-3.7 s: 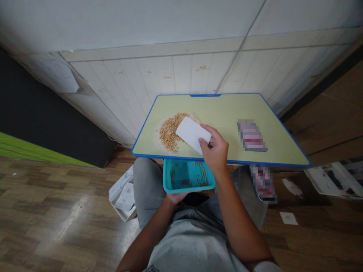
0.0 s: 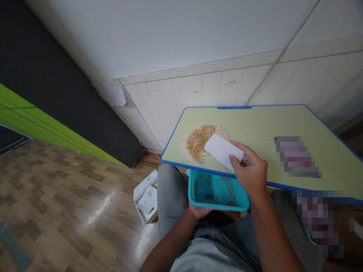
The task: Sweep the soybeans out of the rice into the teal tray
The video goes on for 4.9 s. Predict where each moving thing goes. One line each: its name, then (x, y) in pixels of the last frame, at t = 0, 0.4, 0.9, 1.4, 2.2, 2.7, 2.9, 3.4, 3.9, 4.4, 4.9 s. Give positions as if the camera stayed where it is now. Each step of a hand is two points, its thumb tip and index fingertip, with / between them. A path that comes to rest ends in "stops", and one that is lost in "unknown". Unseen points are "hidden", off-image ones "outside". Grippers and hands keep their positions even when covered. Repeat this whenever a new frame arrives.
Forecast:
white plastic card: (223, 152) (219, 153) (227, 149) (223, 151) (225, 147) (226, 145) (224, 144) (224, 148) (223, 153) (222, 157) (225, 160)
right hand: (230, 156)/(230, 144) (226, 157)/(224, 144) (233, 154)/(234, 142) (230, 154)/(229, 142) (232, 152)/(229, 140) (234, 151)/(231, 139) (233, 150)/(228, 139) (233, 152)/(226, 141) (233, 156)/(226, 146) (232, 159)/(224, 150) (234, 161)/(227, 153)

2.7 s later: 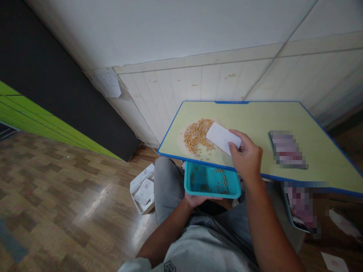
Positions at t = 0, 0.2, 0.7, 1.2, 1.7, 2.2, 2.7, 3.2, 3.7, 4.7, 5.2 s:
white plastic card: (223, 138) (221, 138) (221, 141) (220, 146) (219, 150) (221, 153) (223, 151) (219, 154) (223, 149) (223, 141) (221, 141)
right hand: (230, 144)/(228, 133) (229, 143)/(224, 132) (229, 145)/(223, 135) (229, 148)/(222, 139) (228, 151)/(221, 143) (230, 154)/(223, 146) (232, 154)/(228, 144) (226, 156)/(222, 146) (231, 152)/(228, 141) (230, 147)/(228, 135) (228, 146)/(225, 136)

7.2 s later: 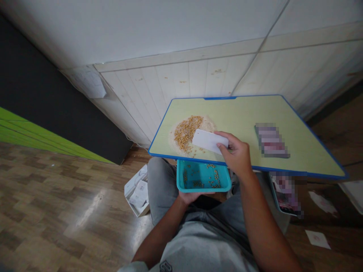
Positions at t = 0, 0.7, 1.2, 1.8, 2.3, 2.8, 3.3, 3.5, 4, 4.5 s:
white plastic card: (210, 141) (209, 144) (211, 144) (211, 146) (209, 150) (208, 150) (207, 147) (208, 144) (203, 148) (208, 144)
right hand: (218, 144)/(213, 134) (217, 146)/(213, 136) (219, 146)/(215, 136) (219, 147)/(214, 138) (217, 150)/(211, 141) (216, 150)/(211, 141) (215, 148)/(210, 138) (216, 147)/(211, 137) (211, 148)/(205, 139) (214, 146)/(210, 135)

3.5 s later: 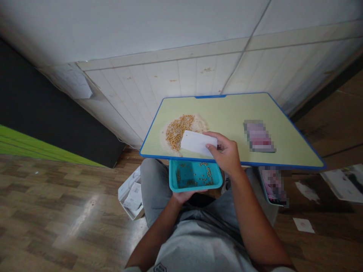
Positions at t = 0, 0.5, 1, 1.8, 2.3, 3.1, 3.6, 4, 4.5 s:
white plastic card: (199, 143) (194, 147) (198, 142) (192, 140) (194, 141) (193, 136) (194, 134) (196, 135) (197, 134)
right hand: (206, 145)/(201, 135) (201, 147)/(195, 137) (205, 144)/(201, 134) (197, 142)/(196, 133) (200, 143)/(199, 134) (201, 138)/(196, 128) (202, 137)/(195, 127) (204, 137)/(198, 127) (205, 137)/(200, 127)

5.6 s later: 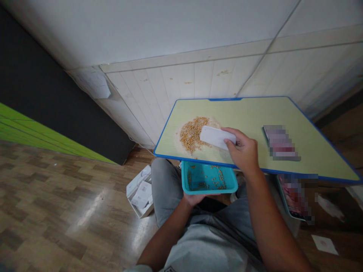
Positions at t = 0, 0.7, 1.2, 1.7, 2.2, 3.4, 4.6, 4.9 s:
white plastic card: (218, 138) (217, 138) (218, 140) (220, 141) (217, 146) (219, 140) (218, 148) (221, 148)
right hand: (226, 141)/(220, 130) (225, 141)/(221, 130) (227, 143)/(221, 132) (228, 144)/(223, 133) (225, 147)/(221, 137) (226, 144)/(222, 132) (225, 148)/(221, 139) (229, 148)/(225, 139)

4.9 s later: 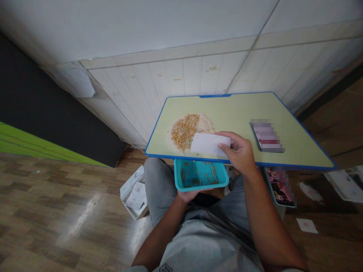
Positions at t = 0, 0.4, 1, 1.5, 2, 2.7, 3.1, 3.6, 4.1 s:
white plastic card: (210, 144) (207, 148) (219, 138) (212, 138) (210, 144) stops
right hand: (218, 144)/(214, 135) (215, 149)/(212, 137) (227, 141)/(225, 129) (220, 142)/(216, 130) (217, 145)/(214, 135) stops

